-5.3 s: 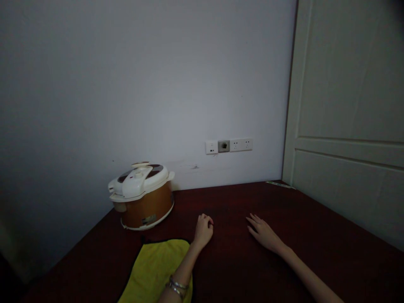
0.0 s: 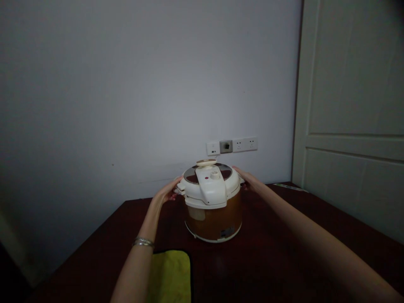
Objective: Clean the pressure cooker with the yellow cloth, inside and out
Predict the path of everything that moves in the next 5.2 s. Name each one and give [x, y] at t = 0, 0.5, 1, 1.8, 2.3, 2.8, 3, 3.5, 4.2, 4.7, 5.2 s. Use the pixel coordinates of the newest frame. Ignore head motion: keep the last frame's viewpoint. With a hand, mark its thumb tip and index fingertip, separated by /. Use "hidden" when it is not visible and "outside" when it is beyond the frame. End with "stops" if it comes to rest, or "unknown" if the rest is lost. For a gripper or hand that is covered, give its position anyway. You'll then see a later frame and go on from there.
left hand: [183, 176]/[182, 187] [182, 177]/[184, 182] [182, 177]/[183, 182] [172, 177]/[181, 182] [175, 179]/[180, 178] [178, 181]/[179, 178] stops

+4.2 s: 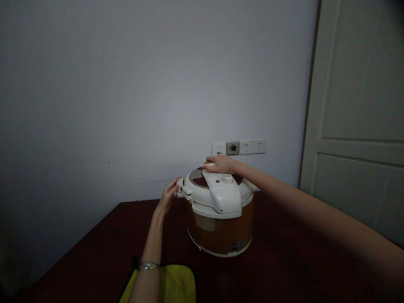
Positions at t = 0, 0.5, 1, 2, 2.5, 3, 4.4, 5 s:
left hand: [180, 185]/[182, 178] [180, 185]/[182, 178] [180, 185]/[182, 178] [180, 184]/[182, 178] [180, 184]/[182, 178] [180, 184]/[182, 178] [179, 169]/[180, 167] [230, 170]/[226, 167]
right hand: [203, 168]/[208, 166] [204, 168]/[208, 165] [203, 168]/[209, 165] [203, 166]/[209, 164] [203, 165]/[210, 163] [203, 165]/[211, 163] [228, 144]/[229, 156] [275, 203]/[275, 215]

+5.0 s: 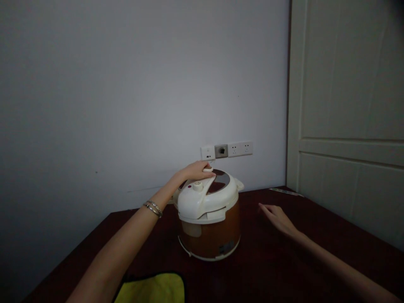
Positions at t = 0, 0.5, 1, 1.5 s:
white pressure cooker lid: [206, 190] [207, 190] [205, 184] [198, 174]
left hand: [214, 175]/[211, 172] [212, 173]/[210, 171] [208, 167]/[206, 165] [197, 155]/[195, 155]
right hand: [259, 203]/[260, 215] [261, 221]/[262, 232] [260, 223]/[259, 227] [260, 223]/[259, 228]

